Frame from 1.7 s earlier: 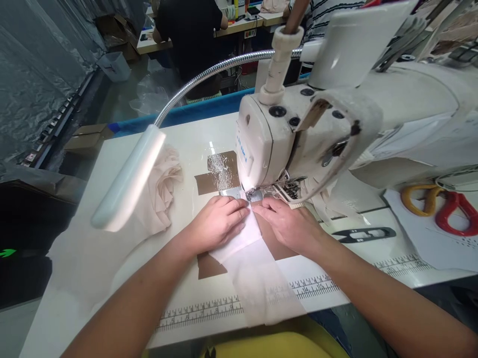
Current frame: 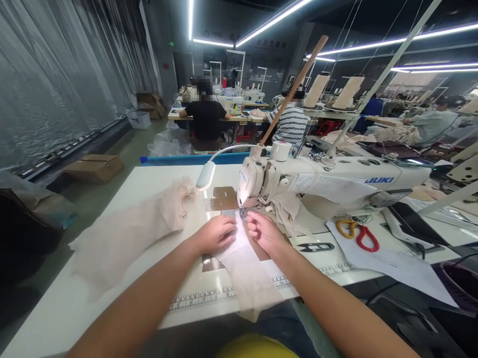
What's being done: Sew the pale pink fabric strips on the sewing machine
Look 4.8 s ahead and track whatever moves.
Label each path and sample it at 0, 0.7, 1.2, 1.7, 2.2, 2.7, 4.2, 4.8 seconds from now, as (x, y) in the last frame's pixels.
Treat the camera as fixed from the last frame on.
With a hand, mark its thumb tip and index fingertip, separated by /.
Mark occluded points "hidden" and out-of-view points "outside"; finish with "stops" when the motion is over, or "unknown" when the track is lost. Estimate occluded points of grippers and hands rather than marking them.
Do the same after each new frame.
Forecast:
left hand: (235, 237)/(240, 234) (236, 229)/(239, 225) (256, 210)/(255, 216) (262, 272)/(258, 286) (234, 273)/(240, 283) (266, 220)/(260, 209) (272, 214)/(269, 214) (265, 212)/(259, 220)
right hand: (248, 213)/(252, 218) (250, 209)/(252, 216) (250, 248)/(257, 253) (268, 223)/(259, 223) (268, 242)/(271, 250) (266, 241)/(266, 249) (268, 240)/(267, 253) (273, 235)/(272, 243)

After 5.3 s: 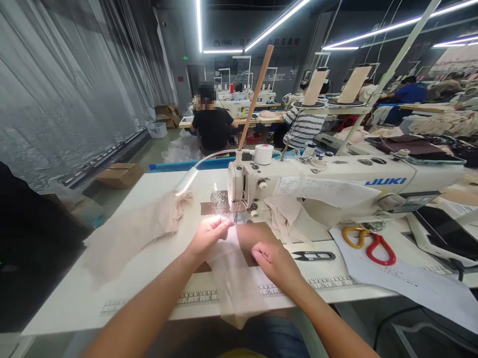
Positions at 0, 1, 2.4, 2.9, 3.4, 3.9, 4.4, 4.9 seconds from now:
black thread snips: (314, 256) (314, 256) (308, 256) (313, 264) (266, 264) (251, 259) (246, 222) (282, 234)
left hand: (232, 221)/(230, 231) (236, 214)/(240, 214) (233, 239)/(229, 249) (230, 246)/(231, 252) (232, 240)/(230, 248) (234, 239)/(233, 247) (225, 212)/(223, 218) (231, 216)/(228, 223)
right hand: (257, 250)/(259, 263) (242, 207)/(239, 208) (297, 252)/(290, 246) (321, 265)/(300, 253) (263, 255)/(252, 252) (242, 238)/(239, 241) (250, 227)/(243, 223) (239, 219)/(236, 220)

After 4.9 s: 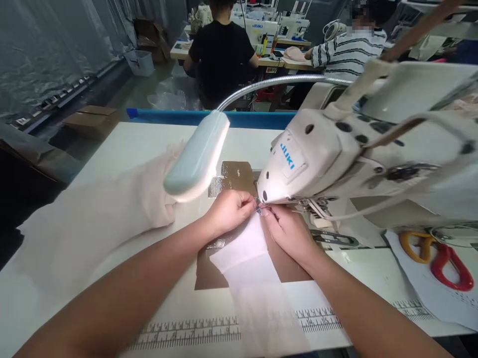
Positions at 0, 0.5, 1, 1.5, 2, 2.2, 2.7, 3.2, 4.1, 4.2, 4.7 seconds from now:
pale pink fabric strip: (254, 283) (249, 278) (247, 274) (247, 274) (248, 279) (248, 275) (247, 273) (247, 272) (246, 271) (246, 271) (247, 278)

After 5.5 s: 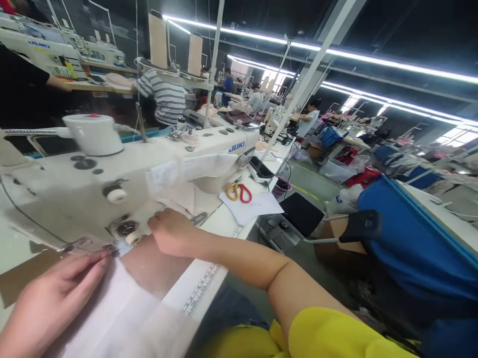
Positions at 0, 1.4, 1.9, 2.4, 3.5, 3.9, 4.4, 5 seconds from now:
pale pink fabric strip: hidden (140, 341) (140, 330) (145, 330) (144, 334) (143, 332) (141, 330) (141, 335)

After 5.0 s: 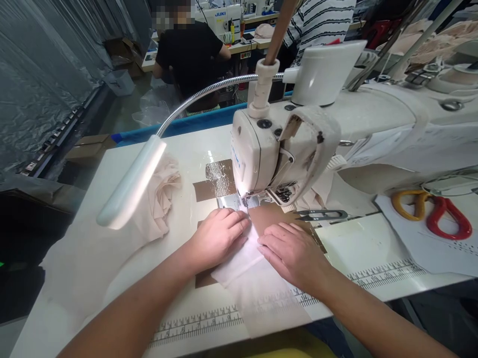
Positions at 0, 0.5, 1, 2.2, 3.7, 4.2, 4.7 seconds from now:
left hand: (246, 236)/(251, 224) (247, 237)/(250, 224) (247, 238)/(250, 225) (248, 228)/(244, 226) (244, 233)/(249, 218) (245, 236)/(248, 213) (240, 231)/(251, 223)
right hand: (263, 243)/(263, 246) (261, 237)/(254, 230) (263, 244)/(256, 234) (269, 224)/(262, 228) (270, 224)/(254, 224) (263, 220)/(250, 218) (272, 227)/(255, 222)

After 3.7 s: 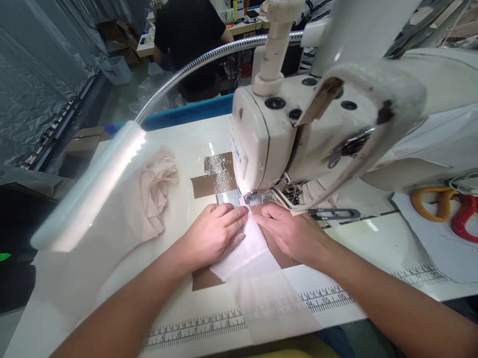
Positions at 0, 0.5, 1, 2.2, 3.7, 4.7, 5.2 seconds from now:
left hand: (245, 234)/(251, 216) (246, 237)/(249, 212) (241, 231)/(253, 223) (239, 232)/(243, 228) (245, 237)/(243, 227) (246, 239)/(247, 227) (234, 225)/(244, 215)
right hand: (273, 224)/(256, 223) (266, 220)/(251, 217) (275, 227)/(257, 221) (270, 251)/(265, 247) (265, 244)/(260, 234) (263, 242)/(257, 230) (259, 232)/(255, 221)

